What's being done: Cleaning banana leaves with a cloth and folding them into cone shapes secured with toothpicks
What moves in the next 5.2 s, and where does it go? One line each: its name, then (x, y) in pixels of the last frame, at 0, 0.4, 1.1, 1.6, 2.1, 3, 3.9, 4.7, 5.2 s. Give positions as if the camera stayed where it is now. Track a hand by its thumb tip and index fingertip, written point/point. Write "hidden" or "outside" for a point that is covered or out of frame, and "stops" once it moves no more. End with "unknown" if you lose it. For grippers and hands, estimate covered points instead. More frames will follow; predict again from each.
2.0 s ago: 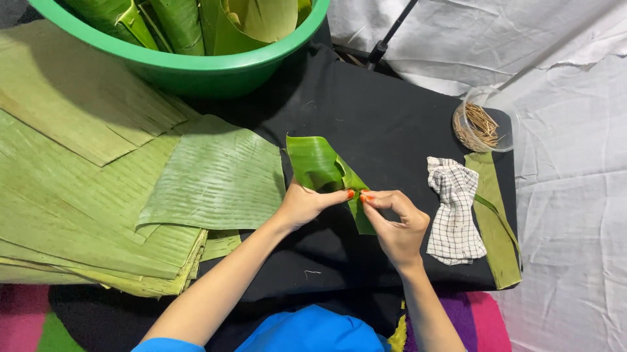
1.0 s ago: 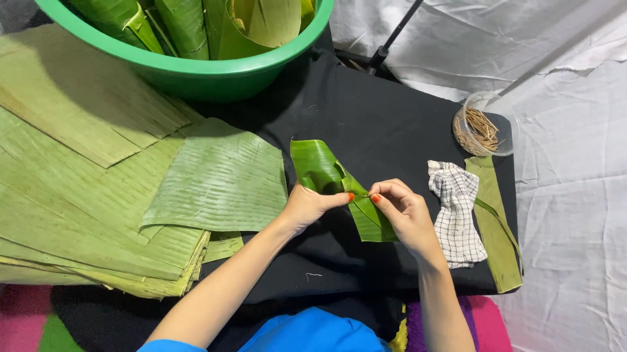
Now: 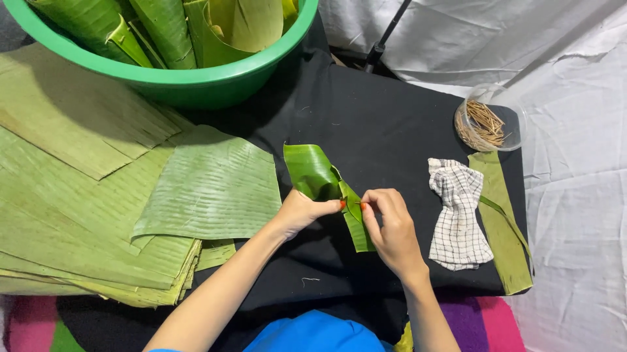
right hand: (365, 202)/(362, 202) (364, 203)/(360, 204) (362, 202)/(358, 207) (362, 202)/(360, 207) (365, 204)/(360, 211) (364, 207)/(361, 212) (365, 210)/(370, 211) (359, 209)/(371, 217) (361, 206)/(369, 206)

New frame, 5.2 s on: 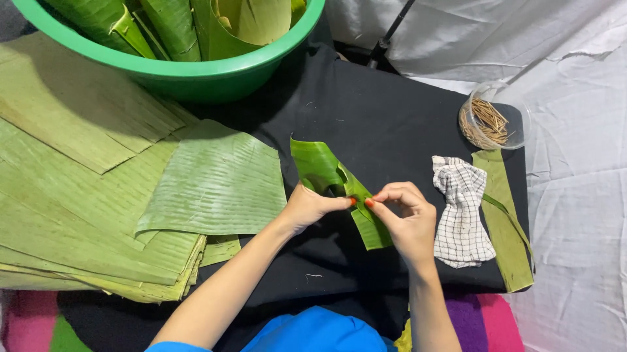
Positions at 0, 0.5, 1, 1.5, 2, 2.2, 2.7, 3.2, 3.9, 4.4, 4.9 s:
rolled banana leaf cone: (338, 187) (341, 189) (343, 191) (341, 188) (339, 185) (340, 180) (344, 183) (372, 179) (440, 134) stops
left hand: (357, 206)/(349, 183) (357, 208)/(350, 184) (355, 210)/(350, 184) (357, 207)/(350, 181) (356, 205)/(349, 180) (356, 190)/(348, 172) (366, 223)/(357, 182) (412, 214)/(396, 191) (462, 151)/(451, 140) stops
right hand: (366, 201)/(374, 201) (368, 202)/(363, 206) (364, 204)/(359, 208) (366, 203)/(363, 202) (359, 226)/(366, 184) (357, 223)/(364, 187) (362, 216)/(374, 196) (389, 213)/(399, 198) (500, 141)/(497, 135) (469, 137)/(469, 138) (508, 147)/(500, 148)

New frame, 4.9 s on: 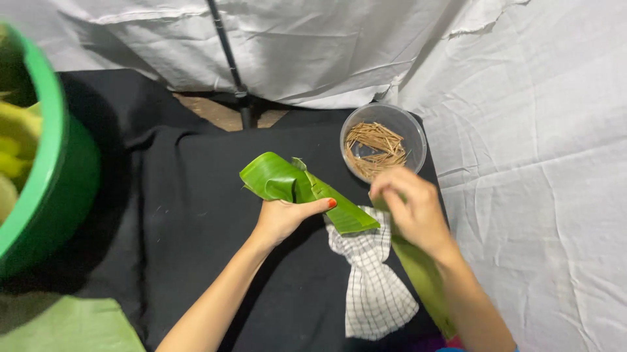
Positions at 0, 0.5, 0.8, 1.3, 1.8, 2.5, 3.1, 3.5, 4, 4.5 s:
rolled banana leaf cone: (306, 191) (239, 262) (204, 301) (199, 300) (203, 297) (200, 299) (206, 289) stops
thin wooden toothpick: hidden (306, 267) (266, 297) (275, 313) (254, 312) (239, 313) (250, 298) (254, 292) hidden hidden
left hand: (333, 206)/(321, 192) (277, 290)/(262, 261) (243, 337)/(231, 297) (239, 315)/(227, 289) (240, 317)/(229, 292) (240, 314)/(231, 288) (234, 308)/(227, 281) (227, 305)/(232, 290) (231, 304)/(234, 289) (227, 311)/(226, 286)
right hand: (383, 189)/(372, 195) (294, 290)/(293, 275) (255, 324)/(257, 312) (278, 316)/(289, 303) (258, 316)/(272, 321) (244, 314)/(246, 327) (255, 302)/(253, 295) (258, 296)/(256, 289) (256, 294)/(255, 289) (250, 296)/(255, 288)

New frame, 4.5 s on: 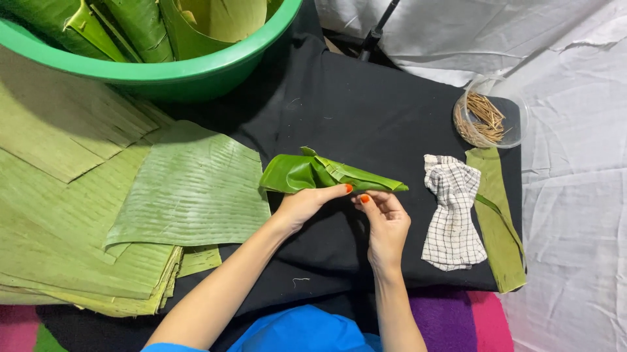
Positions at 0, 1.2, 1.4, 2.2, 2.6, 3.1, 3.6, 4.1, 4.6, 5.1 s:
rolled banana leaf cone: (328, 175) (331, 145) (334, 145) (340, 158) (342, 159) (340, 162) (336, 164) (336, 148) (345, 151) (350, 186)
left hand: (350, 195)/(338, 185) (321, 150)/(309, 139) (316, 149)/(310, 143) (323, 161)/(308, 131) (323, 177)/(315, 132) (301, 153)/(283, 110) (298, 141)/(293, 115) (307, 155)/(317, 127) (348, 192)/(343, 147) (353, 206)/(356, 166)
right hand: (362, 195)/(365, 191) (374, 170)/(378, 157) (375, 168)/(381, 159) (389, 171)/(398, 156) (384, 167)/(393, 136) (390, 171)/(399, 166) (385, 173)/(389, 161) (369, 174)/(364, 155) (363, 180)/(351, 165) (362, 188)/(355, 177)

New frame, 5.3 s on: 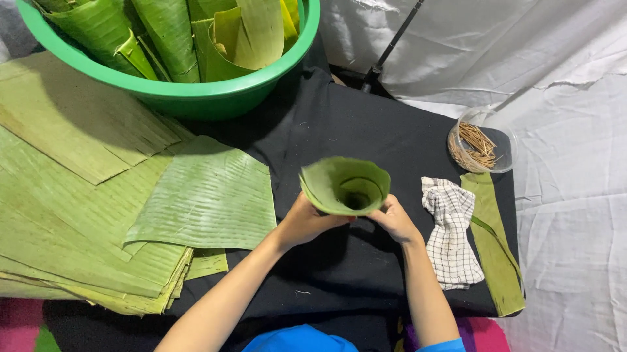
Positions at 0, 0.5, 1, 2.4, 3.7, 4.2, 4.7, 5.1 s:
rolled banana leaf cone: (347, 188) (338, 164) (347, 165) (342, 171) (336, 163) (336, 184) (150, 105) outside
left hand: (354, 221)/(356, 197) (332, 183)/(305, 142) (332, 182)/(327, 172) (320, 167)/(315, 154) (328, 179)/(311, 153) (324, 225)/(326, 184) (203, 164)/(186, 106) (144, 59)/outside
right hand: (363, 210)/(357, 198) (395, 188)/(391, 176) (402, 184)/(402, 172) (387, 190)/(404, 193) (370, 203)/(376, 171) (337, 194)/(334, 166) (238, 164)/(237, 115) (156, 74)/outside

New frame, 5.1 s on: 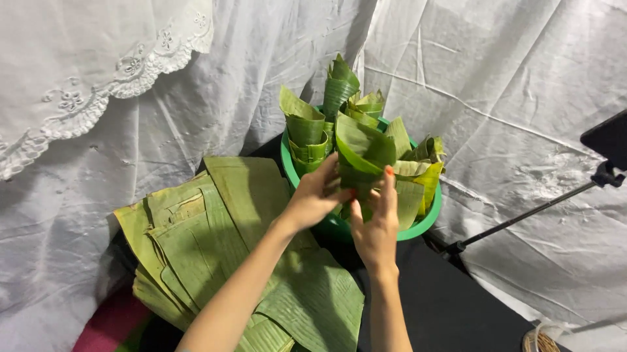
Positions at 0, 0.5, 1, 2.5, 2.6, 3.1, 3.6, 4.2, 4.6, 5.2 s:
rolled banana leaf cone: (362, 161) (343, 171) (332, 181) stops
small pale banana leaf piece: (315, 301) (315, 301) (315, 301) (315, 301) (315, 301) (315, 301) (329, 306) (332, 302) (258, 236) (260, 226)
large ribbed banana leaf sheet: (211, 259) (211, 259) (211, 259) (205, 292) (206, 293) (203, 285) (177, 321) stops
left hand: (359, 196)/(357, 156) (336, 189)/(322, 158) (255, 222)/(234, 198) (207, 271)/(203, 274) (205, 281)/(206, 280) (192, 262)/(190, 257) (222, 256)/(207, 242) (292, 294)/(294, 282) (181, 207)/(185, 199) (185, 222)/(171, 202)
right hand: (354, 202)/(391, 167) (338, 200)/(344, 174) (352, 236)/(336, 221) (276, 331)/outside (273, 324)/(277, 334) (279, 319)/(266, 335) (353, 314)/(373, 302) (371, 301)/(380, 274) (302, 254)/(302, 229) (314, 302)/(310, 301)

